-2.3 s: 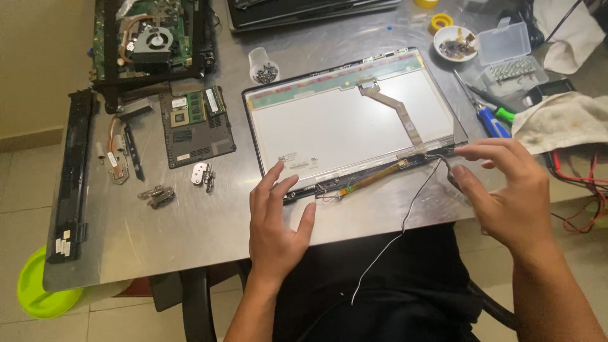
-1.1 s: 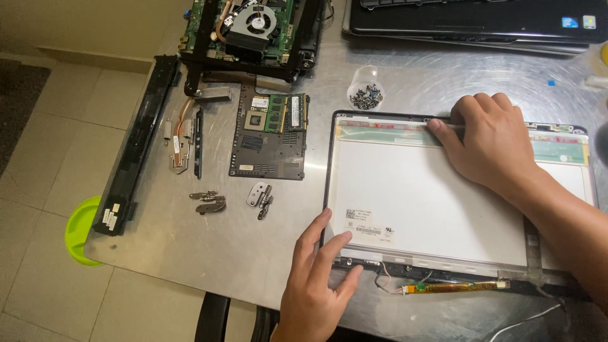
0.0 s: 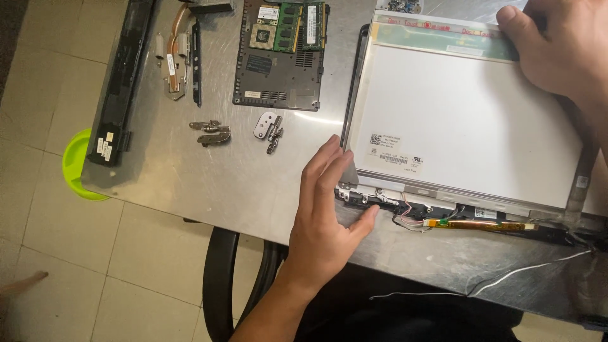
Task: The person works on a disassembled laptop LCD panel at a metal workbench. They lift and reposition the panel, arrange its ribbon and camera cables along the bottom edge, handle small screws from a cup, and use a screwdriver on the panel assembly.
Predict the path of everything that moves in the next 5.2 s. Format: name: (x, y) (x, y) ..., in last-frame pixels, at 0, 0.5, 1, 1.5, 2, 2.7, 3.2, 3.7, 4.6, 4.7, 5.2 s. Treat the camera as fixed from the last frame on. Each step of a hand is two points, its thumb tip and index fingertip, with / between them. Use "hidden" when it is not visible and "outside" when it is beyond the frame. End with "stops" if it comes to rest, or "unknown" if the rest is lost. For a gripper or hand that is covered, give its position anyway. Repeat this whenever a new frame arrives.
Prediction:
white LCD panel: (480, 119) (484, 120) (488, 122) (485, 128) (490, 132) (491, 133) (498, 138) (503, 130) stops
clear plastic cup of screws: (399, 4) (399, 4) (399, 4) (399, 4) (399, 4) (399, 4) (399, 4) (399, 4) (413, 6) (418, 4) (426, 75)
left hand: (375, 203)/(351, 156) (373, 203)/(350, 155) (371, 203)/(355, 161) (370, 207)/(332, 150) (315, 198)/(256, 137) (203, 239)/(249, 136) (242, 172)/(277, 131) (282, 174)/(321, 147) (293, 172)/(324, 156) (297, 175)/(320, 171) (297, 171)/(317, 164)

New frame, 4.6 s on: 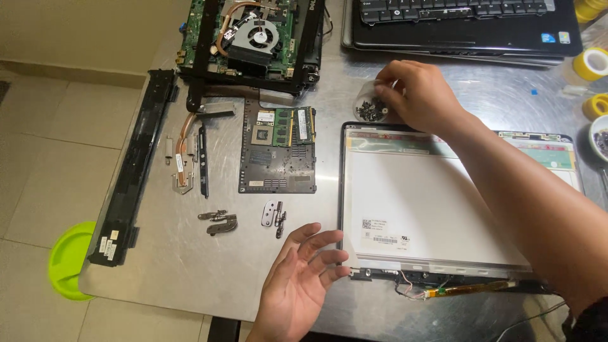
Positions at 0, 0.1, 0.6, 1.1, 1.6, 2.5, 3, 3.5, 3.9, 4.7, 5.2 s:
clear plastic cup of screws: (371, 106) (375, 105) (392, 161) (398, 171) (391, 167) stops
narrow orange inverter board: (468, 289) (468, 289) (468, 289) (468, 289) (468, 289) (468, 289) (468, 289) (468, 289) (468, 289) (468, 266) (466, 271)
left hand: (293, 248)/(318, 229) (297, 250)/(316, 243) (297, 246)/(312, 238) (373, 173)/(374, 139) (387, 191)/(404, 127) (388, 186)/(399, 128) (388, 187)/(400, 128) (412, 175)/(411, 133) (438, 276)/(463, 235) (422, 268)/(447, 265) (427, 274)/(452, 271)
right hand: (379, 89)/(381, 85) (382, 85)/(384, 82) (395, 135)/(396, 132) (420, 162)/(418, 157) (415, 172)/(406, 170) (404, 170)/(404, 168) (461, 180)/(462, 175) outside (599, 274)/outside (508, 278)/(512, 263) (496, 274)/(505, 268)

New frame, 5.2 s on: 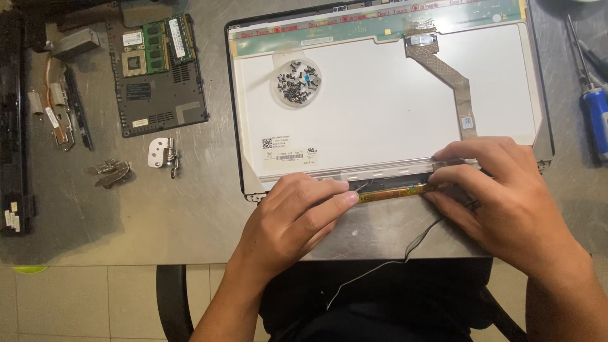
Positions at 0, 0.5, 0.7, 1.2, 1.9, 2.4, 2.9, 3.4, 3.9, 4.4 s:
narrow orange inverter board: (389, 193) (389, 195) (390, 197) (394, 189) (404, 172) (403, 174) (395, 176) (395, 200) stops
short thin camera cable: hidden hidden hidden (358, 190) (323, 221) (298, 188) (302, 193) (297, 200) (317, 191) (295, 274)
left hand: (336, 205)/(349, 198) (338, 203)/(345, 193) (340, 205)/(343, 194) (332, 201)/(333, 192) (312, 220)/(321, 209) (303, 202)/(273, 171) (304, 201)/(280, 171) (297, 210)/(274, 184) (319, 207)/(284, 168) (311, 244)/(269, 197)
right hand: (429, 190)/(438, 180) (432, 194)/(439, 184) (434, 194)/(442, 185) (449, 181)/(451, 177) (456, 171)/(459, 167) (463, 174)/(458, 171) (458, 178)/(454, 175) (469, 181)/(472, 176) (498, 170)/(507, 167) (424, 214)/(422, 204)

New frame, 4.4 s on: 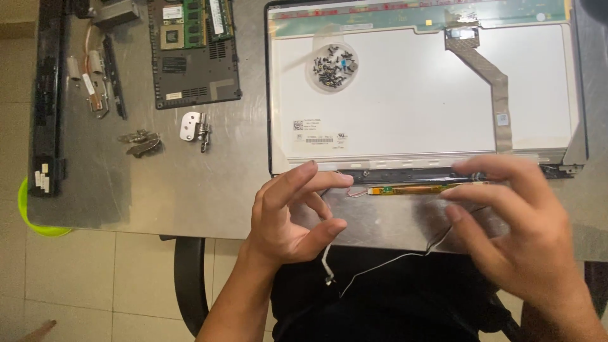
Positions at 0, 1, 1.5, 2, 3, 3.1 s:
white LCD panel: (423, 81) (423, 81) (423, 81) (423, 81) (412, 90) (412, 94)
short thin camera cable: (326, 249) (324, 215) (314, 219) (308, 219) (326, 228) (326, 228)
left hand: (343, 222)/(309, 170) (334, 187)/(339, 144) (329, 176)/(329, 129) (328, 171)/(329, 125) (291, 147)/(266, 83) (293, 168)/(268, 105)
right hand: (453, 205)/(453, 195) (326, 228)/(328, 221) (318, 235)/(322, 230) (314, 230)/(317, 235) (484, 31)/outside (454, 18)/outside

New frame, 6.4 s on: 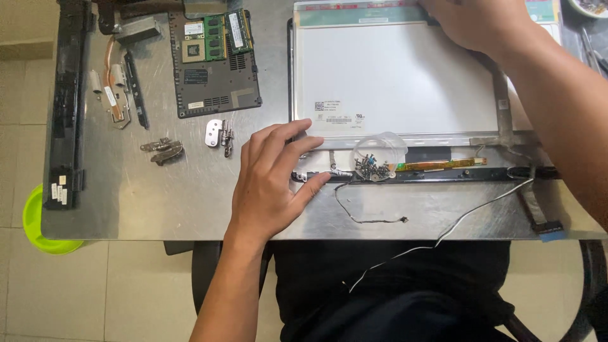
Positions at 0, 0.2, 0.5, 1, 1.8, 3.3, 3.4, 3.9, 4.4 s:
clear plastic cup of screws: (375, 161) (375, 161) (374, 163) (396, 56) hidden outside stops
blue-handled screwdriver: outside outside outside outside outside outside outside outside (531, 180)
left hand: (327, 172)/(318, 139) (325, 172)/(317, 141) (324, 173)/(317, 142) (323, 174)/(314, 142) (330, 185)/(323, 152) (328, 183)/(322, 152) (328, 183)/(323, 153) (330, 185)/(325, 152) (335, 191)/(315, 122)

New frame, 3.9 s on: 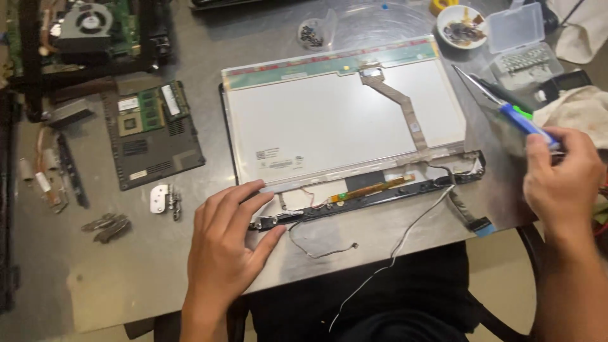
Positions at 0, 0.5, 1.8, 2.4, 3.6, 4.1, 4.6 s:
blue-handled screwdriver: (511, 112) (436, 189) (375, 201) (392, 186) outside outside outside
left hand: (282, 226)/(271, 196) (290, 230)/(253, 172) (288, 226)/(264, 179) (285, 219)/(275, 194) (321, 25)/(319, 16) (317, 22)/outside outside
right hand: (537, 136)/(544, 131) (506, 186)/(491, 168) (458, 191)/(449, 172) (474, 178)/(461, 159) (431, 28)/(433, 13) (460, 18)/(462, 5) (487, 13)/outside

